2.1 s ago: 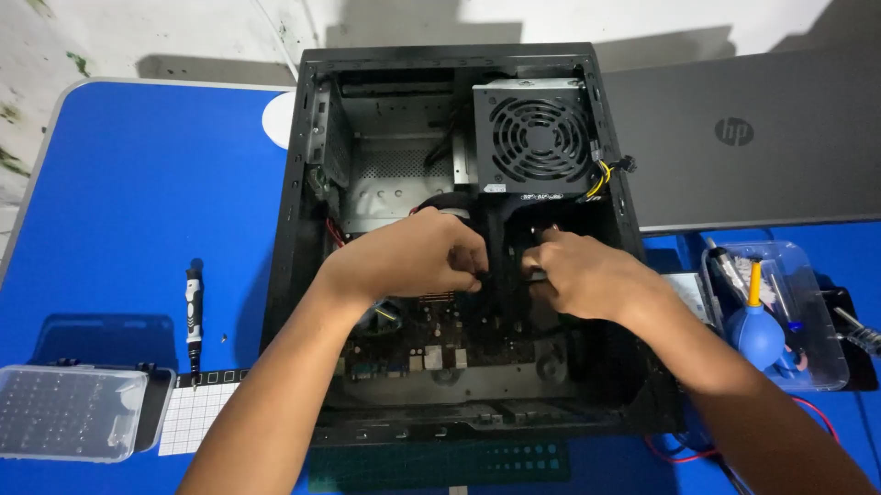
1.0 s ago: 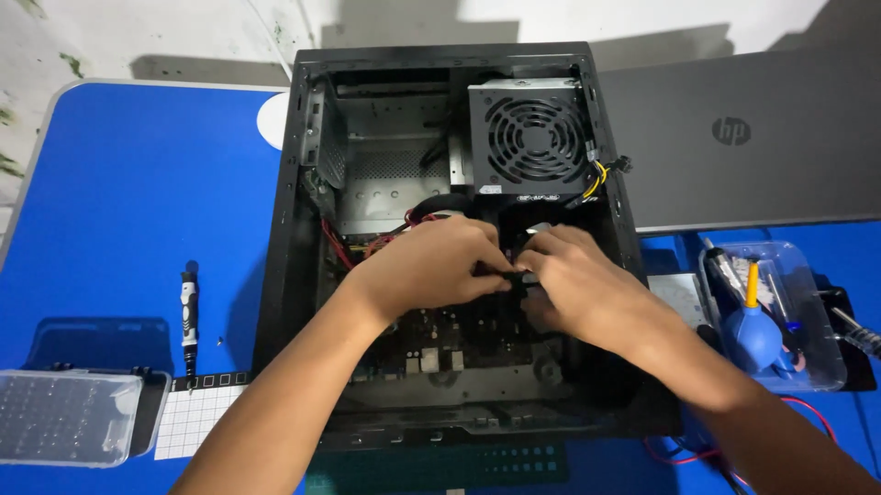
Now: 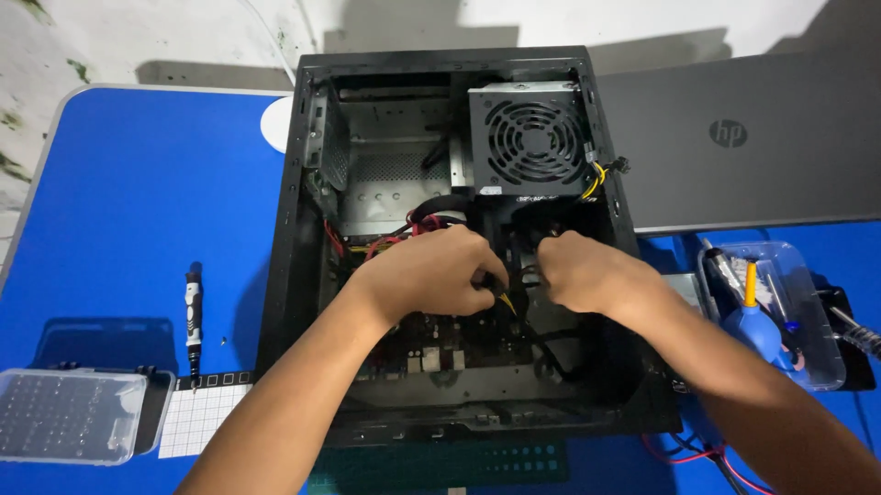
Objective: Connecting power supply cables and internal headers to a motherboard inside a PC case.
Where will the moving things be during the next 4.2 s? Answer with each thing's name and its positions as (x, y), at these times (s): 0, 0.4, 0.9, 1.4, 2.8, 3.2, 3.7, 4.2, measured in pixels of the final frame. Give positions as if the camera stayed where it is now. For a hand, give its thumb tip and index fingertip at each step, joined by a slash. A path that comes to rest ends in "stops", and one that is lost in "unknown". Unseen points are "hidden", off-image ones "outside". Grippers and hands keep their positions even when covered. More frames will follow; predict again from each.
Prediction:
bundle of black power cables: (496, 268) (494, 270) (493, 268) (493, 269) (496, 269) (493, 268) (497, 258) (484, 253)
thin black sleeved CPU power cable: (542, 348) (541, 357) (537, 354) (537, 362) (518, 374) stops
left hand: (496, 298)/(512, 280) (488, 305)/(504, 285) (484, 300)/(507, 284) (482, 299)/(501, 283) (473, 278)/(499, 257) (476, 266)/(488, 252) (515, 299)/(515, 300) (483, 311)/(483, 313)
right hand: (548, 278)/(550, 288) (555, 274)/(562, 295) (548, 270)/(559, 294) (536, 294)/(551, 290) (540, 285)/(558, 292) (529, 328)/(549, 329) (505, 353)/(501, 343) (521, 309)/(525, 322)

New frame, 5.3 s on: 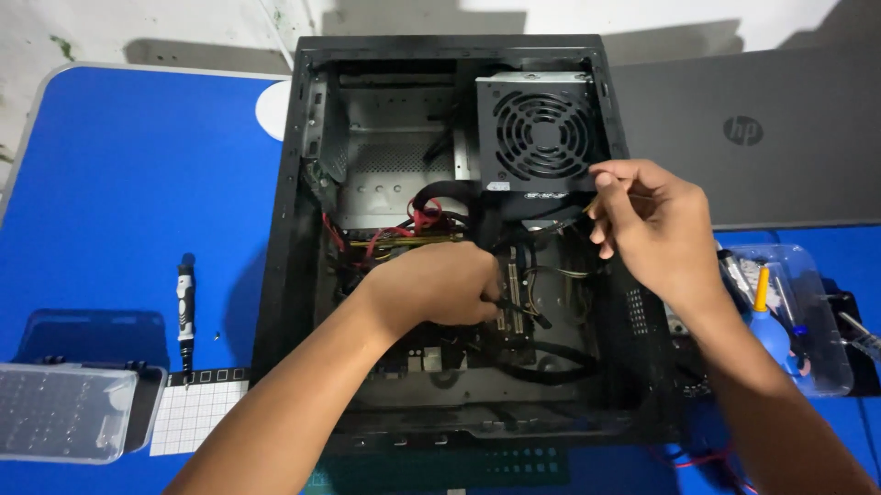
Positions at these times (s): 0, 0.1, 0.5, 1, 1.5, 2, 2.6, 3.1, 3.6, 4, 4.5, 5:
thin multicolored header wires: (548, 271) (548, 271) (548, 271) (541, 272) (536, 281) (534, 280) (527, 286) (529, 289) stops
left hand: (487, 309)/(455, 304) (487, 307)/(455, 302) (489, 315)/(477, 315) (487, 315)/(473, 313) (491, 316)/(479, 318) (494, 318)/(478, 317) (489, 315)/(475, 316) (491, 317)/(486, 316) (492, 320)/(480, 315) (494, 315)/(482, 319) (492, 316)/(482, 319) (492, 316)/(477, 313)
right hand: (603, 175)/(591, 181) (597, 179)/(583, 187) (556, 226)/(543, 223) (586, 288)/(597, 293) (557, 294)/(574, 315) (565, 294)/(574, 308) (529, 285)/(510, 296) (532, 298)/(510, 299) (539, 298)/(514, 293) (548, 281)/(521, 270) (565, 294)/(553, 286) (570, 293)/(570, 297)

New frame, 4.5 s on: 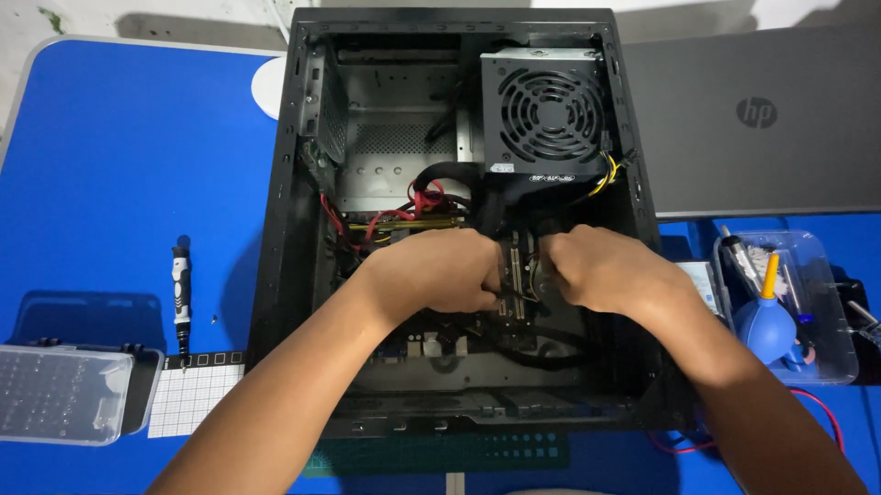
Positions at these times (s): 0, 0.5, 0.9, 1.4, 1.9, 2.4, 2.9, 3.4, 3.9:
bundle of black power cables: (490, 227) (490, 227) (491, 228) (496, 238) (478, 261) (478, 261) (478, 261) (476, 266) (492, 266)
thick black sleeved motherboard cable: (446, 170) (446, 170) (446, 170) (446, 170) (465, 174) (451, 174) (453, 173) (452, 189) (452, 189)
left hand: (493, 301)/(482, 305) (492, 302)/(478, 299) (495, 307)/(480, 305) (492, 292)/(499, 285) (476, 197)/(472, 183) (486, 177)/(460, 156) (433, 170)/(418, 184) (449, 231)/(434, 222) (454, 225)/(450, 222)
right hand: (568, 280)/(556, 273) (573, 279)/(573, 284) (569, 286)/(565, 271) (547, 245)/(546, 252) (537, 257)/(540, 267) (526, 268)/(537, 277) (512, 240)/(522, 256) (480, 275)/(466, 256) (522, 273)/(486, 251)

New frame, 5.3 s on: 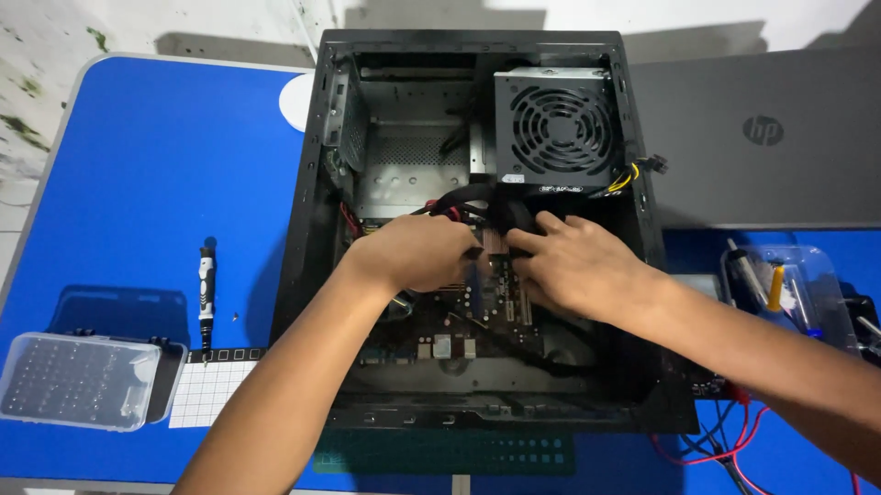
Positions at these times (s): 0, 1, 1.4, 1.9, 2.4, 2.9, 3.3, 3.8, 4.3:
bundle of black power cables: (518, 227) (531, 223) (540, 224) (538, 220) (533, 220) (529, 222) (531, 223) (530, 230) (531, 238)
left hand: (468, 269)/(457, 270) (471, 250)/(465, 254) (471, 245)/(472, 258) (478, 239)/(469, 249) (489, 254)/(474, 251) (482, 254)/(480, 263) (495, 244)/(491, 259) (500, 249)/(497, 253) (520, 254)/(506, 253)
right hand: (528, 284)/(535, 276) (571, 268)/(577, 271) (588, 261)/(582, 263) (589, 261)/(585, 268) (586, 258)/(584, 270) (580, 259)/(573, 271) (574, 261)/(571, 275) (549, 274)/(555, 284) (579, 225)/(581, 237)

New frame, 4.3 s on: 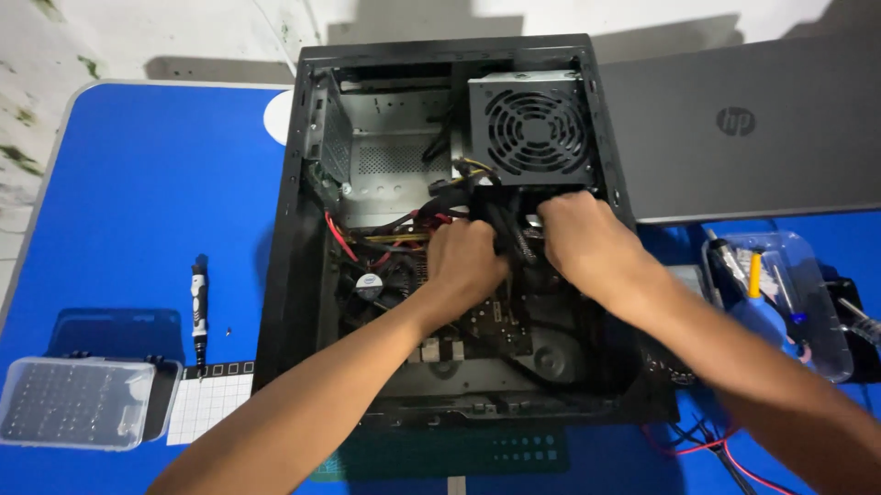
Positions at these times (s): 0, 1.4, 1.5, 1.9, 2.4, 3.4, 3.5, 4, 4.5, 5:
bundle of black power cables: (512, 241) (511, 249) (511, 249) (510, 248) (509, 251) (517, 258) stops
yellow-wired cable with black plug: (471, 169) (471, 169) (471, 169) (471, 169) (471, 169) (471, 169) (471, 169) (508, 218) (588, 303) (586, 324)
left hand: (503, 257)/(489, 257) (483, 251)/(475, 253) (477, 247)/(471, 253) (471, 239)/(468, 254) (472, 237)/(469, 251) (443, 215)/(414, 224) (440, 206)/(414, 202) (439, 204)/(451, 188) (447, 215)/(455, 199) (454, 210)/(455, 204)
right hand: (557, 225)/(560, 237) (542, 240)/(549, 258) (543, 240)/(550, 258) (543, 239)/(546, 259) (546, 243)/(551, 260) (511, 198)/(514, 203) (503, 194)/(516, 166) (506, 196)/(494, 225) (551, 280)/(563, 282) (572, 276)/(565, 288)

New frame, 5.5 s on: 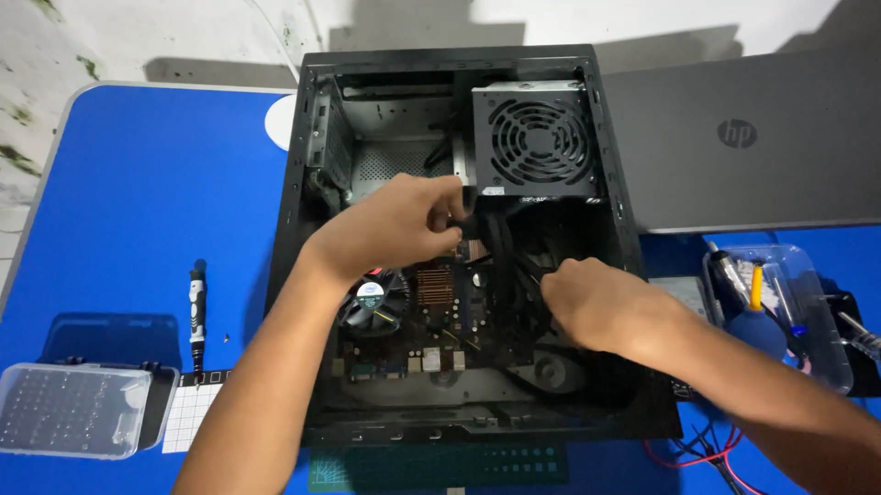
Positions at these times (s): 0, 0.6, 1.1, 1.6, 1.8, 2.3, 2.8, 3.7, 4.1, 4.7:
bundle of black power cables: (518, 275) (516, 275) (516, 279) (516, 281) (514, 281) (516, 280) (511, 291) stops
thick black sleeved motherboard cable: (457, 201) (448, 219) (448, 219) (448, 219) (448, 219) (448, 219) (454, 217) (460, 190) stops
thin black sleeved CPU power cable: (504, 370) (504, 370) (503, 377) (509, 397) (510, 397) (500, 394) stops
left hand: (460, 238)/(458, 224) (488, 324)/(485, 317) (469, 350)/(471, 342) (477, 400)/(462, 388) (471, 398)/(461, 393) (491, 372)/(469, 373) (457, 239)/(454, 214) (451, 191)/(454, 192) (456, 187)/(457, 181) (456, 179)/(452, 173)
right hand: (573, 318)/(577, 333) (561, 314)/(572, 318) (567, 311)/(566, 325) (571, 314)/(566, 333) (566, 320)/(563, 335) (560, 324)/(568, 333) (472, 223)/(479, 216) (471, 191)/(474, 183) (482, 187)/(478, 182) (474, 223)/(468, 207)

